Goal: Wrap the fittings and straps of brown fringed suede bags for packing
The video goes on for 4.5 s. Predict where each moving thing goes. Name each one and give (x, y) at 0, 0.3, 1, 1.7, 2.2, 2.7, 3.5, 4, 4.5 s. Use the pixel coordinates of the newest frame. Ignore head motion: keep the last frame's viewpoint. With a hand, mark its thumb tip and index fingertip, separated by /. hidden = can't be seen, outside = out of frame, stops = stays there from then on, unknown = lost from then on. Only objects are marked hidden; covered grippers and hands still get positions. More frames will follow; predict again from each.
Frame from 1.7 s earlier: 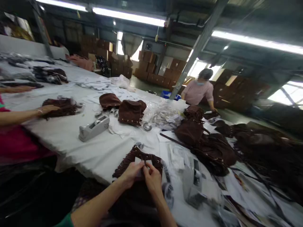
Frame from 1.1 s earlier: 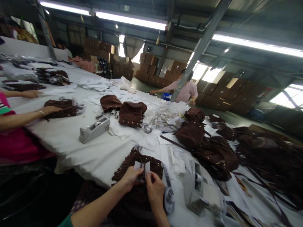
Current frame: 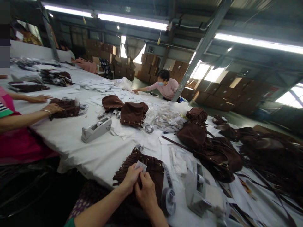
white paper wrap: (141, 168) (141, 171) (139, 170) (141, 171) (136, 173) (137, 175) stops
piece of clear tape: hidden hidden hidden hidden hidden (205, 193) (204, 218) (142, 177) (139, 173)
left hand: (145, 167)/(143, 168) (144, 167)/(141, 167) (140, 171)/(140, 167) (140, 169)/(140, 166) (139, 173)/(137, 177) (138, 175)/(136, 176) (149, 174)/(148, 175) (140, 176)/(139, 175) (139, 177)/(139, 170)
right hand: (139, 179)/(137, 175) (144, 168)/(144, 173) (141, 165)/(141, 171) (143, 165)/(142, 170) (178, 171)/(175, 169) (206, 193)/(203, 197) (207, 220)/outside (143, 177)/(142, 181) (138, 170)/(144, 182)

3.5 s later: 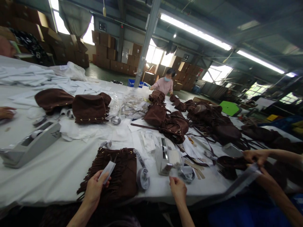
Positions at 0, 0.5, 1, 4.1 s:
piece of clear tape: (170, 174) (112, 171) (110, 168) hidden
brown fringed suede bag with loose strap: (176, 126) (176, 126) (176, 126) (230, 37)
left hand: (120, 164)/(120, 165) (110, 171)/(111, 170) (110, 172)/(109, 166) (86, 148)/(90, 147)
right hand: (172, 175)/(171, 181) (112, 171)/(113, 175) (109, 166)/(117, 173) (211, 60)/(210, 68)

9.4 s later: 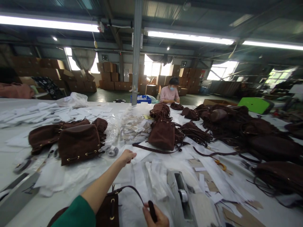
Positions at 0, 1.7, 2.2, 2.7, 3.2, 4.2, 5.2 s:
brown fringed suede bag with loose strap: (97, 213) (79, 214) (79, 216) (78, 219) (77, 218) (78, 217) (77, 221)
long clear plastic strap sleeve: (138, 155) (136, 148) (138, 147) (134, 150) (134, 153) (135, 157) (132, 160)
left hand: (139, 152)/(134, 155) (143, 145)/(140, 157) (140, 147)/(143, 146) (131, 147)/(141, 145) (133, 148)/(136, 149) (137, 154)/(138, 155) (126, 147)/(133, 151)
right hand: (145, 203)/(145, 201) (144, 150)/(142, 161) (140, 147)/(140, 146) (138, 150)/(138, 146) (135, 152)/(134, 152) (136, 154)/(136, 155) (140, 162)/(136, 171)

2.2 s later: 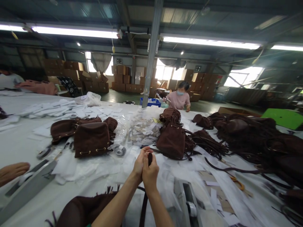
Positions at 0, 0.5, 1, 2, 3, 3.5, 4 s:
long clear plastic strap sleeve: (147, 151) (142, 153) (142, 157) (143, 161) (140, 164) (143, 169) (132, 168)
left hand: (148, 152)/(151, 151) (139, 150)/(149, 149) (141, 152)/(144, 153) (145, 158)/(146, 160) (136, 150)/(141, 155) (137, 153)/(143, 160) (132, 153)/(132, 156)
right hand: (149, 152)/(149, 150) (146, 154)/(146, 150) (144, 156)/(142, 156) (144, 158)/(143, 159) (147, 167)/(143, 175) (150, 167)/(150, 169) (153, 181)/(156, 176)

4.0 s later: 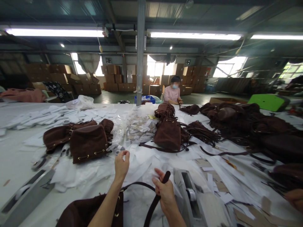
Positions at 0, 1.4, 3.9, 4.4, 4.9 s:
brown fringed suede bag with loose strap: (91, 213) (83, 226) hidden hidden outside
long clear plastic strap sleeve: (133, 165) (139, 177) hidden hidden hidden
left hand: (131, 151)/(131, 154) (137, 163)/(140, 167) unknown
right hand: (153, 174)/(155, 169) (146, 172)/(146, 180) unknown

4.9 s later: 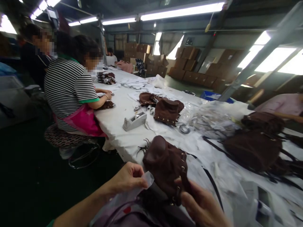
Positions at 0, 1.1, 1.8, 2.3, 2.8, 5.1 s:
brown fringed suede bag with loose strap: (166, 165) (171, 172) (173, 179) (186, 192) (183, 190) hidden
long clear plastic strap sleeve: (128, 194) (126, 209) (125, 223) (133, 209) (121, 174) (102, 197)
left hand: (148, 184)/(143, 182) (147, 212)/(143, 203) (150, 214)/(140, 217) (164, 201)/(151, 204) (158, 169)/(149, 170) (167, 157)/(152, 163)
right hand: (185, 193)/(179, 184) (176, 206)/(168, 206) outside (193, 209)/(200, 226) (213, 176)/(214, 187) unknown

